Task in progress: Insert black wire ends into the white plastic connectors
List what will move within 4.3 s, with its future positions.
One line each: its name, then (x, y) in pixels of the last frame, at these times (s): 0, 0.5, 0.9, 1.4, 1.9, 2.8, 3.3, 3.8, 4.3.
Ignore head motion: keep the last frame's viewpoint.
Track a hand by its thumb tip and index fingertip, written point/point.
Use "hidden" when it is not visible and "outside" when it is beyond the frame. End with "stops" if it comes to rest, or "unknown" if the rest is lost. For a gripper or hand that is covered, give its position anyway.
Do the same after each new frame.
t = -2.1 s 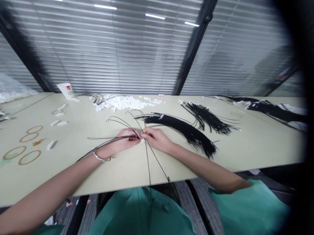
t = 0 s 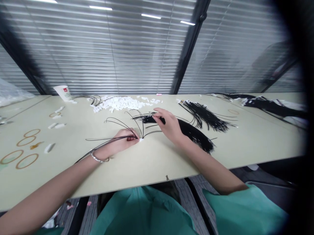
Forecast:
thin black wire: (174, 117) (176, 118) (185, 112) (203, 111) (183, 95) (143, 160) (164, 151) (146, 154) (136, 158)
right hand: (156, 117)/(154, 112) (156, 118)/(155, 118) (167, 115)/(160, 111) (196, 93)/(189, 89) (161, 109)/(161, 117) (144, 132)/(144, 134) (143, 133)/(144, 135) (143, 134)/(145, 136) (142, 135)/(146, 136)

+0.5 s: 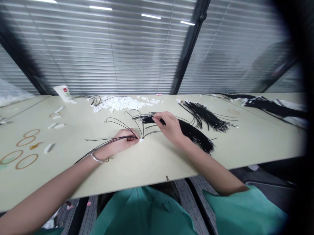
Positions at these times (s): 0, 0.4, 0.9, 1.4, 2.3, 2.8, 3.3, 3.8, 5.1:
white connector with black wires: (141, 140) (141, 140) (141, 140) (141, 140) (141, 140) (141, 139) (141, 140) (141, 140) (139, 129)
thin black wire: (176, 118) (185, 112) (203, 111) (183, 95) (143, 160) (164, 151) (145, 154) (136, 158) (132, 162)
left hand: (141, 140)/(140, 141) (140, 140)/(141, 140) (140, 140)/(140, 141) (140, 140)/(140, 140) (139, 140)/(141, 140) (139, 140)/(141, 140) (139, 140)/(140, 140) (139, 140)/(140, 140) (134, 135)/(138, 131)
right hand: (156, 118)/(155, 118) (167, 115)/(160, 111) (196, 93)/(189, 89) (161, 109)/(161, 117) (144, 132)/(144, 134) (143, 133)/(144, 135) (143, 134)/(145, 136) (142, 135)/(146, 136) (162, 115)/(155, 119)

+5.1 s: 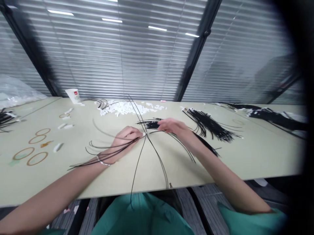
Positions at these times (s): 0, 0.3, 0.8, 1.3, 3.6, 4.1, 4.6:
white connector with black wires: (144, 134) (144, 135) (143, 133) (141, 144) hidden hidden hidden
left hand: (139, 139)/(144, 136) (138, 142)/(141, 140) (135, 138)/(139, 136) (135, 139)/(143, 134) (115, 123)/(116, 116) (117, 125)/(116, 120) (117, 125)/(116, 122)
right hand: (168, 122)/(161, 126) (143, 138)/(136, 147) (139, 144)/(133, 149) (132, 151)/(131, 154) unknown

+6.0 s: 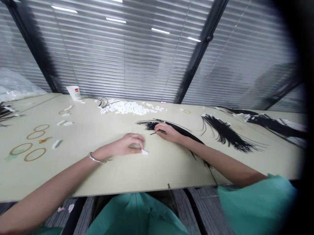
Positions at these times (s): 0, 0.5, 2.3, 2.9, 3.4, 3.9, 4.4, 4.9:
bundle of loose black wires: (184, 133) (180, 128) hidden (160, 120) stops
thin black wire: hidden hidden hidden hidden (167, 113) (177, 120) (157, 132) (160, 126)
right hand: (158, 132)/(156, 133) (162, 130)/(157, 126) unknown

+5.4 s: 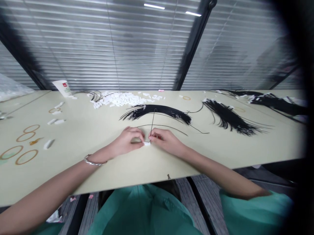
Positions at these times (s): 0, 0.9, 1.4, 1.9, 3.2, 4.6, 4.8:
thin black wire: (153, 120) (150, 122) (150, 121) (149, 122) (146, 122) (142, 123) (141, 124)
thin black wire: (163, 125) (163, 125) (163, 125) (163, 125) (184, 95) (177, 156) (173, 160)
right hand: (151, 137)/(151, 140) (151, 139)/(152, 141) (151, 138)/(152, 141) (151, 138)/(152, 141) (207, 101)/(200, 105) (148, 140)/(149, 140) (149, 139)/(149, 141)

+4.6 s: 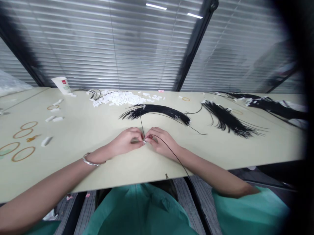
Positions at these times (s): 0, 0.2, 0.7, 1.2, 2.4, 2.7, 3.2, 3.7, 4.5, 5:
thin black wire: (142, 123) (141, 123) (140, 123) (151, 122) (151, 124) (152, 124) (151, 123) (150, 123) (147, 121) (148, 120)
thin black wire: (176, 156) (171, 160) (176, 149) (183, 148) (170, 125) (180, 131) (181, 131) (186, 134) (181, 148) (180, 167)
thin black wire: hidden hidden hidden hidden (162, 114) (163, 116) (166, 116) (168, 106) (207, 138) (182, 143)
right hand: (148, 139)/(148, 140) (148, 139)/(148, 140) (148, 138)/(146, 138) (147, 135)/(149, 137) (174, 122)/(174, 123) (181, 122)/(179, 121) (186, 124)/(184, 124) (178, 113)/(176, 112) (163, 123)/(162, 121) (148, 134)/(147, 136)

